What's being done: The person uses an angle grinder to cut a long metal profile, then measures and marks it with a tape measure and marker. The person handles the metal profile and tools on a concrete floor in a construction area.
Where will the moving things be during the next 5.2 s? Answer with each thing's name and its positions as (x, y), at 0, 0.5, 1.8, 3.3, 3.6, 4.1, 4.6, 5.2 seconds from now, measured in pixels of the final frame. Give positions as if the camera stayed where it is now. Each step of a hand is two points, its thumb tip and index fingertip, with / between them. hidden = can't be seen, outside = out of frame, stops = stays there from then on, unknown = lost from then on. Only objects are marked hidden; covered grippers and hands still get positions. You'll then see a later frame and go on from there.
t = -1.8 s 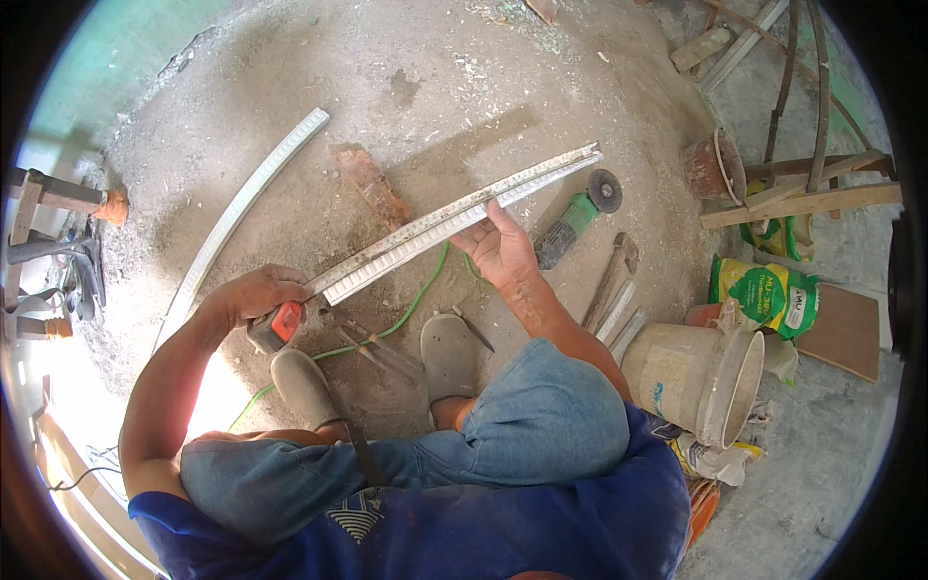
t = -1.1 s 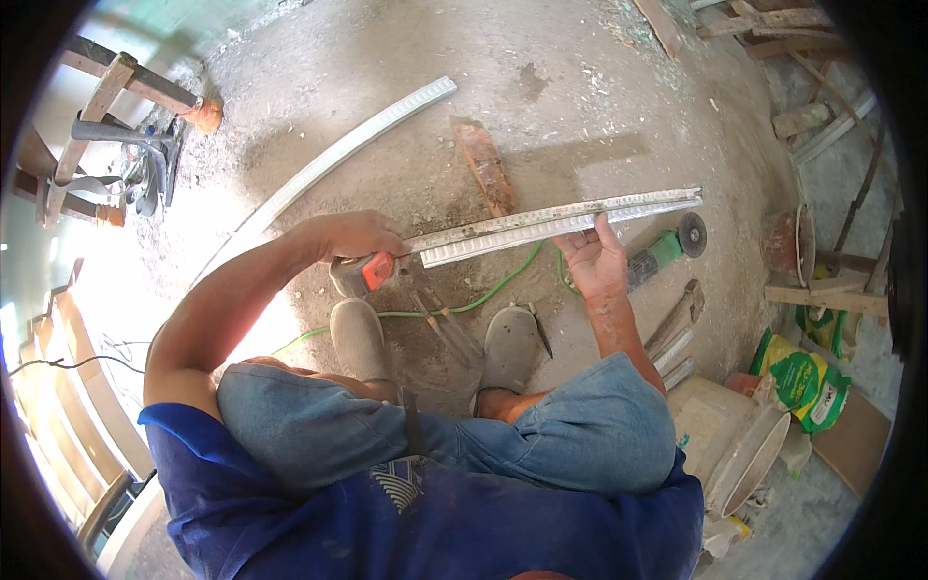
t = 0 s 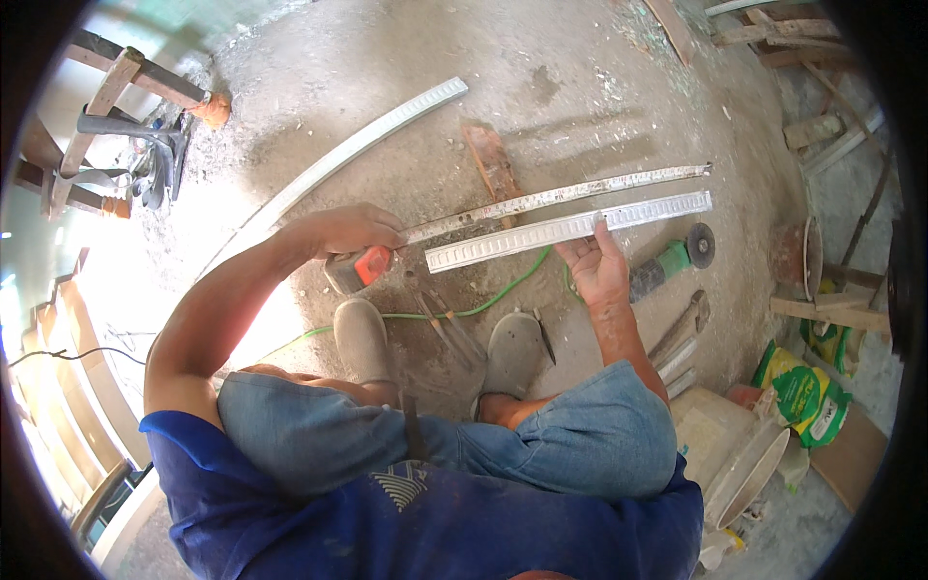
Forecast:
orange and grey tape measure: (360, 268) (286, 323) (289, 319) (306, 326) (297, 330) stops
short metal profile: (570, 228) (541, 188) (329, 164) (346, 153) stops
left hand: (400, 243)/(395, 257) (309, 282)/(316, 297) (322, 285)/(330, 303) (335, 296)/(342, 310) (332, 301)/(338, 317) stops
right hand: (601, 223)/(588, 214) (577, 179)/(565, 173) (336, 156)/(342, 159) (355, 138)/(362, 150) (351, 140)/(359, 151) (350, 135)/(358, 146) stops

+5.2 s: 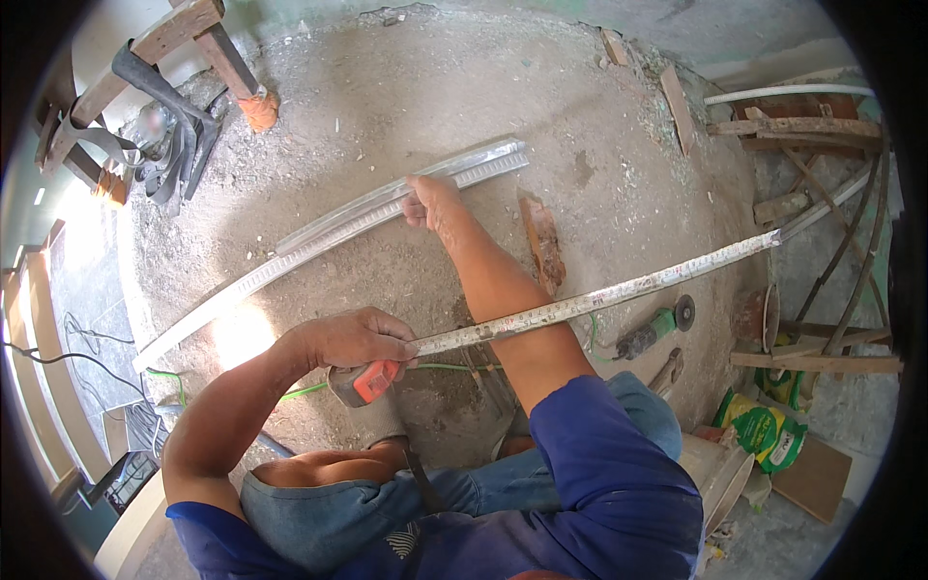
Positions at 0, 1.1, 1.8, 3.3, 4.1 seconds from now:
orange and grey tape measure: (365, 381) (364, 382) (362, 383) (253, 318) (257, 311)
short metal profile: (394, 188) (394, 184) (386, 168) stops
left hand: (413, 352)/(410, 368) (410, 354)/(407, 369) (407, 355)/(406, 369) (272, 288)/(272, 301) (278, 282)/(274, 294)
right hand: (408, 178)/(408, 191) (406, 177)/(410, 200) (392, 217)/(383, 201) (517, 301)/(503, 284) (533, 322)/(530, 304)

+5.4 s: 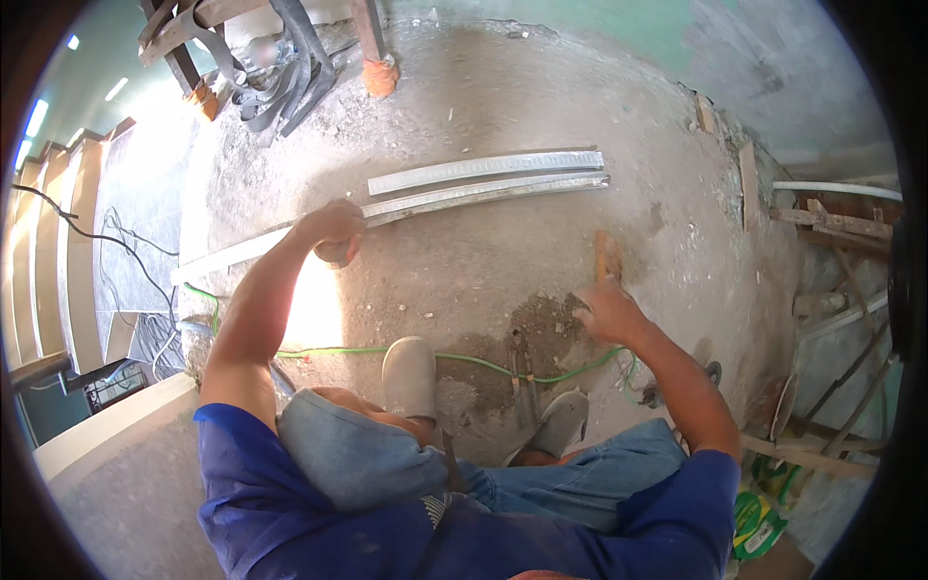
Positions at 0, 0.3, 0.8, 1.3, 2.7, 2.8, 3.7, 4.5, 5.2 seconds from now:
orange and grey tape measure: (339, 251) (338, 248) (340, 248) (375, 264) (435, 284) (435, 286) (432, 290) (431, 291) (397, 288)
long metal profile: (381, 209) (381, 209) (382, 211) (437, 224) (505, 270) stops
left hand: (361, 227)/(355, 233) (363, 225)/(355, 232) (362, 222)/(354, 233) (411, 242)/(405, 246) (475, 268)/(453, 272) (476, 268)/(452, 273) (473, 274)/(450, 283) (473, 274)/(452, 257) (440, 271)/(426, 257)
right hand: (578, 316)/(581, 301) (489, 237)/(487, 217) (448, 202)/(445, 193) (516, 227)/(508, 219) (582, 292)/(579, 282) (583, 294)/(581, 283) (578, 290)/(577, 278) (581, 294)/(579, 281) (593, 295)/(594, 281)

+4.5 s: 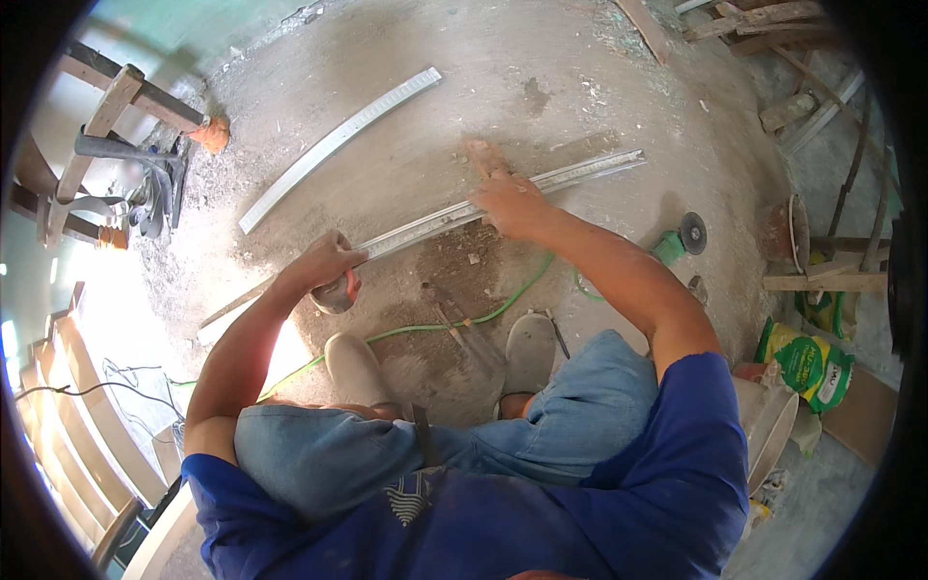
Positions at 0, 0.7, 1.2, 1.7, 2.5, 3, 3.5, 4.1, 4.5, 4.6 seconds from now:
orange and grey tape measure: (338, 291) (311, 303) (312, 299) (312, 299) (318, 302) (316, 301) (313, 302) (318, 300) stops
black marker with white end: (558, 335) (558, 335) (558, 335) (558, 335) (563, 325) (547, 286) (545, 262) (565, 220) (475, 133) (460, 150)
left hand: (363, 257)/(346, 249) (336, 270)/(325, 263) (334, 265)/(323, 263) (332, 266)/(322, 263) (337, 264)/(325, 265) (334, 265)/(323, 263) (331, 263)/(321, 264) (336, 264)/(324, 261) stops
right hand: (487, 217)/(479, 205) (499, 211)/(492, 197) (500, 205)/(486, 185) (537, 302)/(541, 302) (566, 349)/(576, 342) (548, 313)/(555, 307) (543, 276)/(541, 265) (557, 243)/(547, 223) (447, 161)/(457, 160) (434, 169)/(442, 171)

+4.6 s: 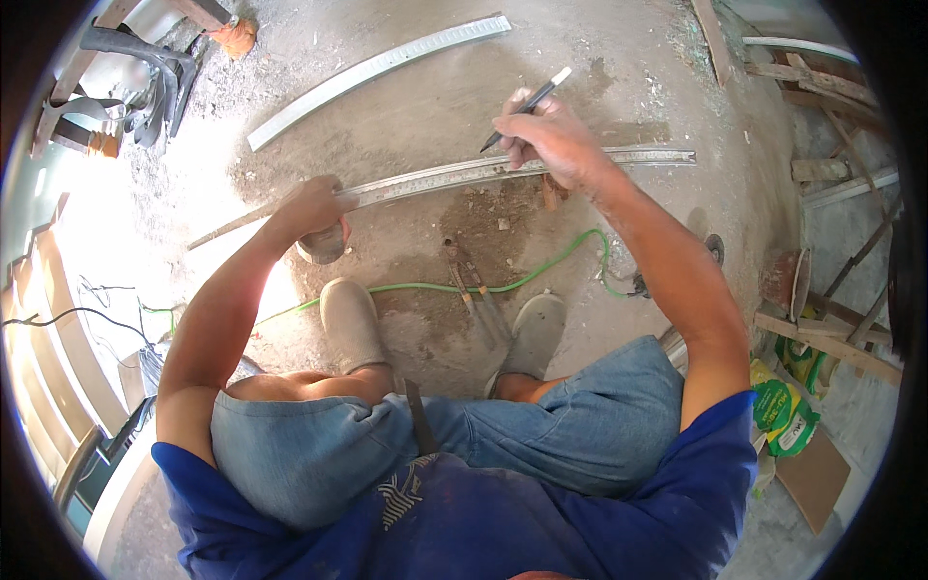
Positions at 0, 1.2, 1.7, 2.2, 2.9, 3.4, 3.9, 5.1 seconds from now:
black marker with white end: (526, 109) (481, 134) (482, 133) (483, 134) (485, 133) (489, 131) (488, 135) (480, 140)
right hand: (496, 122)/(502, 126) (461, 149)/(463, 158) (461, 149)/(465, 157) (461, 148)/(465, 157) (463, 148)/(466, 155) (466, 144)/(469, 151) (467, 147)/(469, 154) (458, 154)/(462, 163)

